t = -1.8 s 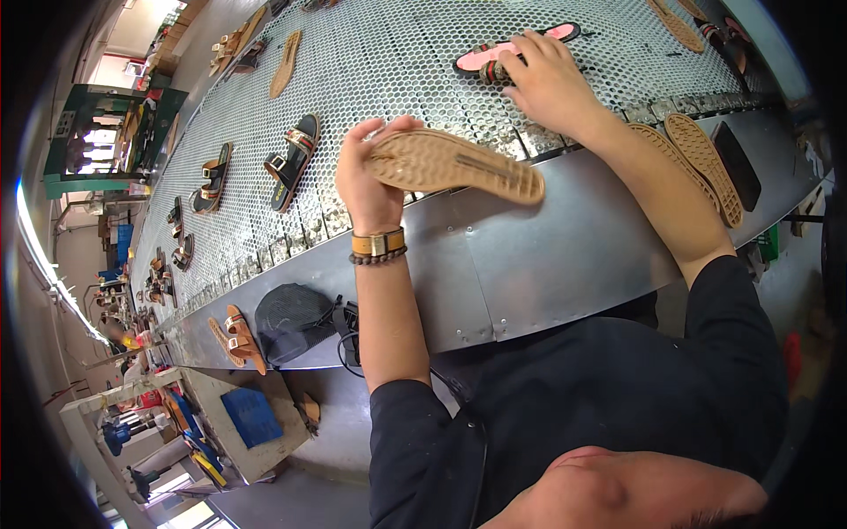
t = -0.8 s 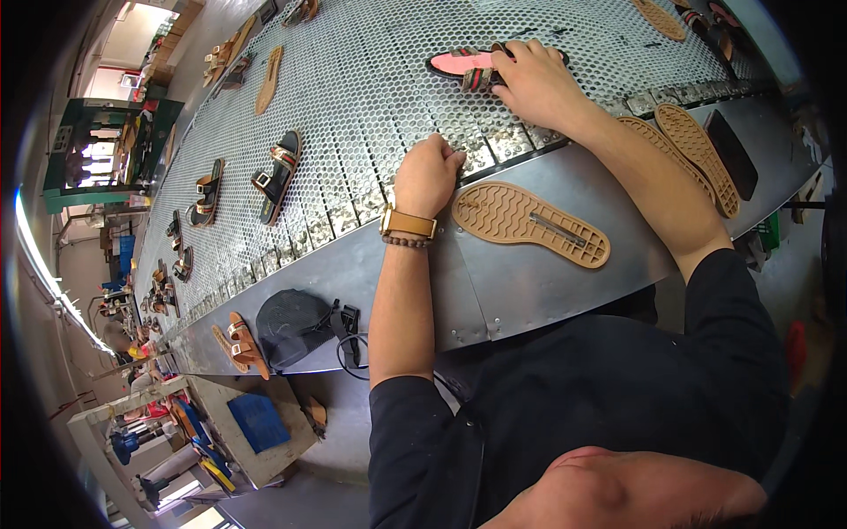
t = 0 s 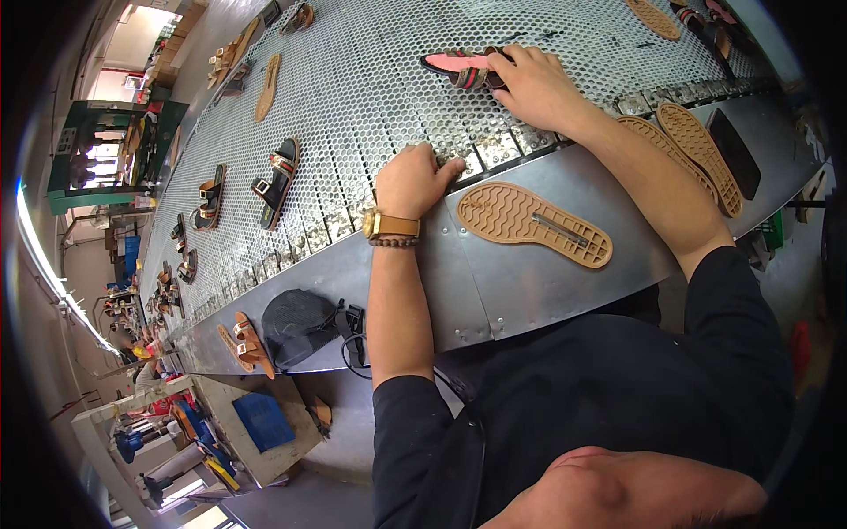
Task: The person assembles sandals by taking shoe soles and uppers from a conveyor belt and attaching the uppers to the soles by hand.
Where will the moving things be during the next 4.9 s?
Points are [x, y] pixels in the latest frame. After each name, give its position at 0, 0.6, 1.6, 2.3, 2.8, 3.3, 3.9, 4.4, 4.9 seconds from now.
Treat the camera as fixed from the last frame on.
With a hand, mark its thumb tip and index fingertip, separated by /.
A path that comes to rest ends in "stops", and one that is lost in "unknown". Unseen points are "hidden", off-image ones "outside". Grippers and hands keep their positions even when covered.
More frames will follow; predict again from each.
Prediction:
tan rubber sole: [535, 222] [535, 222] [535, 222] [535, 222] [557, 190] [505, 151] [512, 148] [509, 145] [524, 161]
black sandal upper with striped strap: [479, 67] [481, 65] [490, 69] [507, 81] [512, 71] [555, 53] [584, 43] [594, 58] [585, 123]
left hand: [454, 160]/[428, 169] [440, 159]/[430, 166] [404, 144]/[403, 144] [503, 165]/[486, 163] [531, 136]/[514, 145] [450, 91]/[485, 76] [528, 100]/[517, 56] [526, 89]/[528, 57] [485, 77]/[531, 55]
right hand: [502, 91]/[495, 59] [508, 86]/[497, 55] [519, 90]/[515, 60] [533, 97]/[531, 64] [534, 88]/[530, 65] [576, 24]/[540, 38] [604, 14]/[577, 19] [615, 27]/[583, 31] [590, 89]/[583, 111]

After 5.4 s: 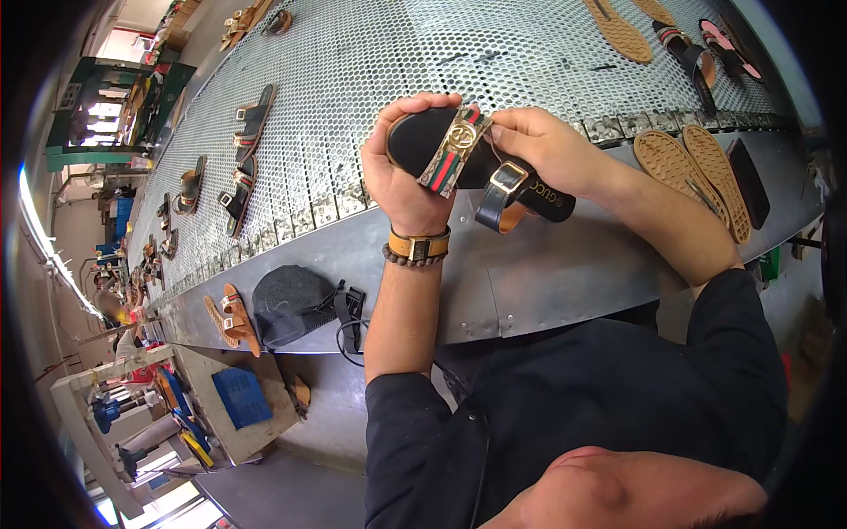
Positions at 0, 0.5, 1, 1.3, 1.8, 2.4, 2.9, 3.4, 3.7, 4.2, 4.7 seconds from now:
tan rubber sole: [476, 176] [498, 158] [511, 142] [526, 148] [532, 116] [628, 144] [627, 122] [639, 104] [653, 94] [676, 145] [702, 154]
black sandal upper with striped strap: [479, 161] [514, 136] [558, 105] [581, 125] [561, 95] [750, 164] [749, 124] [744, 102] [743, 93] [739, 138] [756, 147]
left hand: [391, 122]/[427, 102] [385, 112]/[435, 60] [488, 100]/[459, 55] [487, 107]/[475, 74] [434, 105]/[434, 88] [598, 143]/[577, 76] [606, 134]/[583, 74] [619, 125]/[593, 62] [630, 108]/[599, 57] [611, 93]/[595, 60] [633, 99]/[616, 65]
right hand: [488, 128]/[477, 152] [512, 116]/[508, 139] [536, 105]/[535, 121] [540, 109]/[535, 125] [588, 85]/[572, 76] [617, 99]/[604, 91] [638, 153]/[638, 101] [638, 142]/[649, 103] [640, 128]/[651, 97] [634, 91]/[624, 84] [650, 78]/[641, 88]

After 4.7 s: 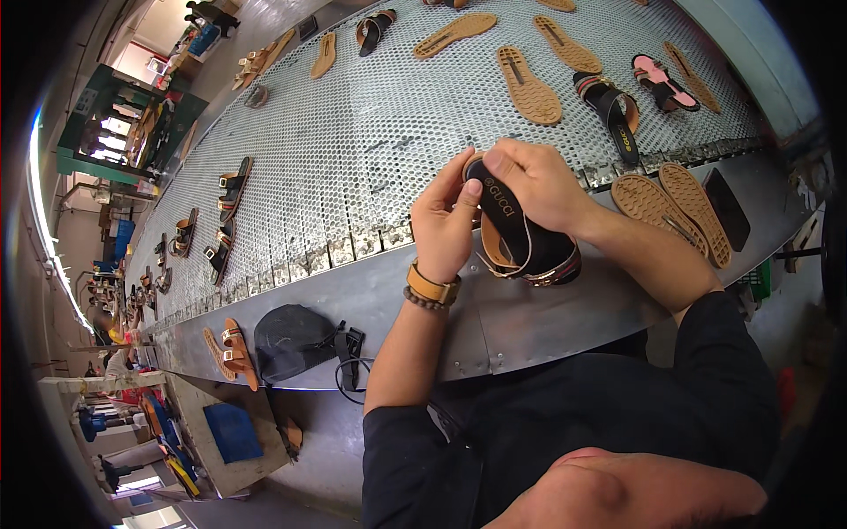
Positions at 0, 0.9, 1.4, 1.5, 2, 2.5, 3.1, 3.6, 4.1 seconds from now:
tan rubber sole: [506, 230] [467, 215] [490, 176] [495, 173] [374, 167] stops
black sandal upper with striped strap: [520, 222] [466, 207] [490, 170] [495, 166] [374, 160] stops
tan rubber sole: [528, 86] [528, 86] [528, 86] [528, 86] [530, 86] [484, 129] [485, 169] [534, 197] [496, 167]
black sandal upper with striped strap: [609, 112] [609, 112] [609, 112] [609, 112] [609, 112] [607, 110] [587, 113] [577, 113] [578, 184]
left hand: [476, 181]/[466, 149] [416, 157]/[435, 160] [469, 158]/[498, 156] [470, 155]/[494, 155] [434, 156]/[436, 150] [514, 183]/[490, 162] [429, 146]/[429, 115] [487, 143]/[526, 120] [513, 139]/[529, 124]
right hand: [487, 158]/[492, 165] [497, 191]/[498, 221] [519, 155]/[523, 181] [523, 151]/[530, 176] [558, 135]/[555, 115] [607, 93]/[620, 85] [600, 127]/[596, 87] [599, 109]/[586, 103] [603, 154]/[586, 170]

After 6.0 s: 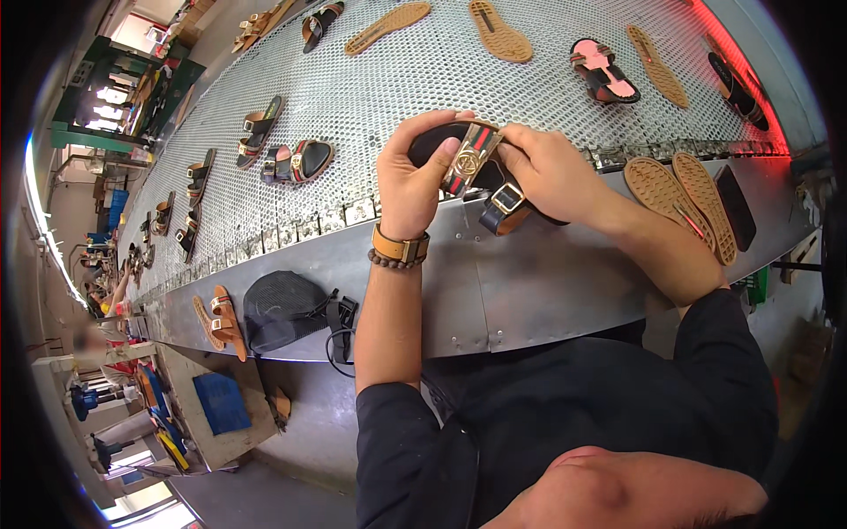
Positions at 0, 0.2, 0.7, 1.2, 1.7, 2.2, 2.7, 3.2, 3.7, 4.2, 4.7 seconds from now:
tan rubber sole: [479, 177] [470, 159] [512, 175] [515, 161] [534, 151] [574, 186] [562, 186] [383, 88] stops
black sandal upper with striped strap: [483, 169] [468, 147] [555, 186] [544, 164] [552, 151] [589, 181] [569, 181] [380, 84] stops
tan rubber sole: [500, 32] [500, 32] [500, 32] [500, 32] [500, 32] [500, 32] [500, 32] [500, 32] [500, 32] [514, 76] [520, 102]
black sandal upper with striped strap: [603, 71] [603, 71] [603, 71] [603, 71] [603, 71] [603, 71] [603, 71] [547, 61] [566, 71] [599, 118] [615, 44]
left hand: [453, 141]/[451, 115] [406, 133]/[401, 109] [531, 181]/[522, 121] [548, 188]/[532, 116] [574, 169]/[555, 114] [562, 133]/[558, 97] [535, 115]/[540, 127] [465, 119]/[458, 112] [529, 125]/[526, 113] [553, 142]/[549, 119] [580, 158]/[558, 127]
right hand: [502, 145]/[499, 146] [516, 114]/[498, 136] [536, 145]/[525, 141] [562, 188]/[565, 146] [578, 178]/[592, 150] [584, 129]/[580, 136] [591, 108]/[596, 106] [617, 66]/[603, 73] [621, 83]/[603, 91] [688, 121]/[673, 135] [675, 87]/[671, 80]

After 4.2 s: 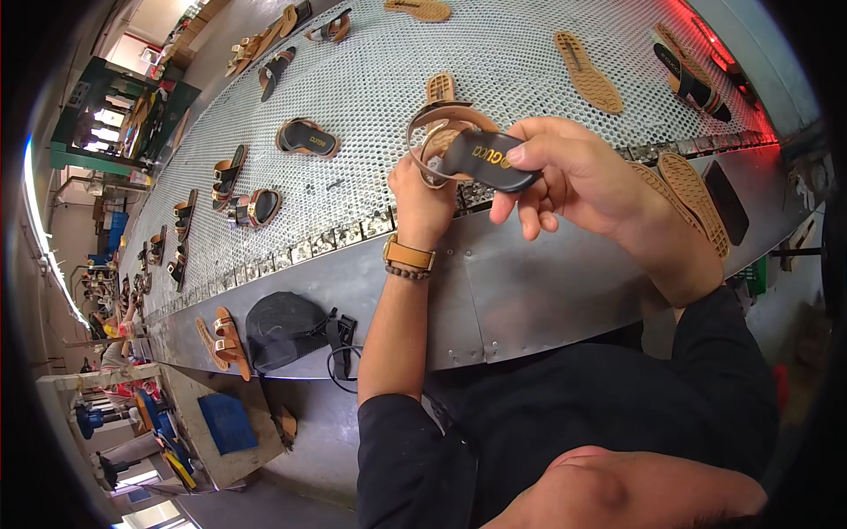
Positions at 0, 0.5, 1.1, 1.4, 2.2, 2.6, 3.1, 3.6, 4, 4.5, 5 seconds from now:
tan rubber sole: [441, 103] [450, 127] [442, 140] [480, 193] [503, 191] [509, 190] [519, 187] [517, 188] [368, 230] [221, 284] [173, 299]
black sandal upper with striped strap: [471, 151] [513, 61] [529, 97] [539, 101] [537, 109] [536, 119] [550, 134] [545, 137] [387, 182] [223, 263] [157, 293]
left hand: [447, 175]/[442, 153] [479, 186]/[455, 159] [398, 146]/[384, 114] [418, 143]/[447, 117] [502, 149]/[502, 112] [519, 145]/[514, 109] [536, 142]/[530, 103] [528, 140]/[524, 105] [306, 218]/[300, 189] [173, 284]/[172, 273] [140, 299]/[141, 295]
right hand: [516, 149]/[506, 167] [550, 100]/[553, 92] [542, 113]/[554, 86] [557, 116]/[553, 88] [570, 120]/[567, 99] [576, 133]/[573, 109] [593, 149]/[586, 127] [590, 153]/[583, 132] [392, 205]/[393, 178] [205, 276]/[211, 268] [143, 299]/[145, 298]

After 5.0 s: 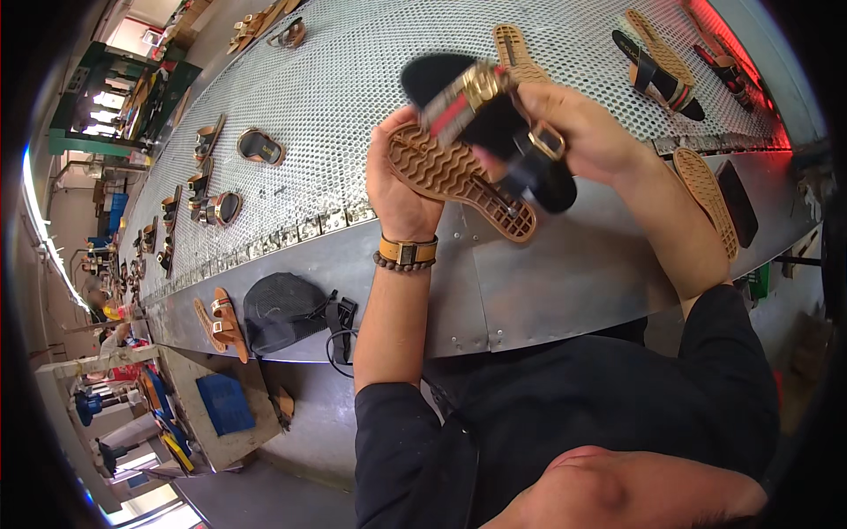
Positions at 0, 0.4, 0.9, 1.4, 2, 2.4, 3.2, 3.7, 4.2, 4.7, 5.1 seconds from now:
tan rubber sole: [458, 181] [217, 262] [180, 279] [188, 272] [197, 261] [202, 257] [209, 247] [212, 244] [223, 228] [243, 254] [259, 242]
black sandal upper with striped strap: [488, 127] [230, 256] [194, 272] [204, 263] [189, 261] [201, 252] [220, 258] [221, 247] [230, 231] [245, 248] [261, 237]
left hand: [379, 130]/[411, 106] [195, 237]/[202, 228] [165, 261]/[169, 257] [165, 255]/[174, 240] [172, 243]/[174, 229] [179, 237]/[181, 223] [204, 251]/[207, 217] [214, 258]/[215, 219] [220, 238]/[227, 205] [220, 232]/[230, 210] [227, 208]/[238, 195]
right hand: [523, 100]/[490, 110] [232, 241]/[232, 252] [193, 263]/[195, 271] [201, 254]/[207, 261] [182, 255]/[188, 250] [202, 261]/[207, 258] [208, 244]/[210, 239] [225, 261]/[222, 240] [239, 243]/[239, 228] [235, 221]/[244, 231] [255, 220]/[269, 236]

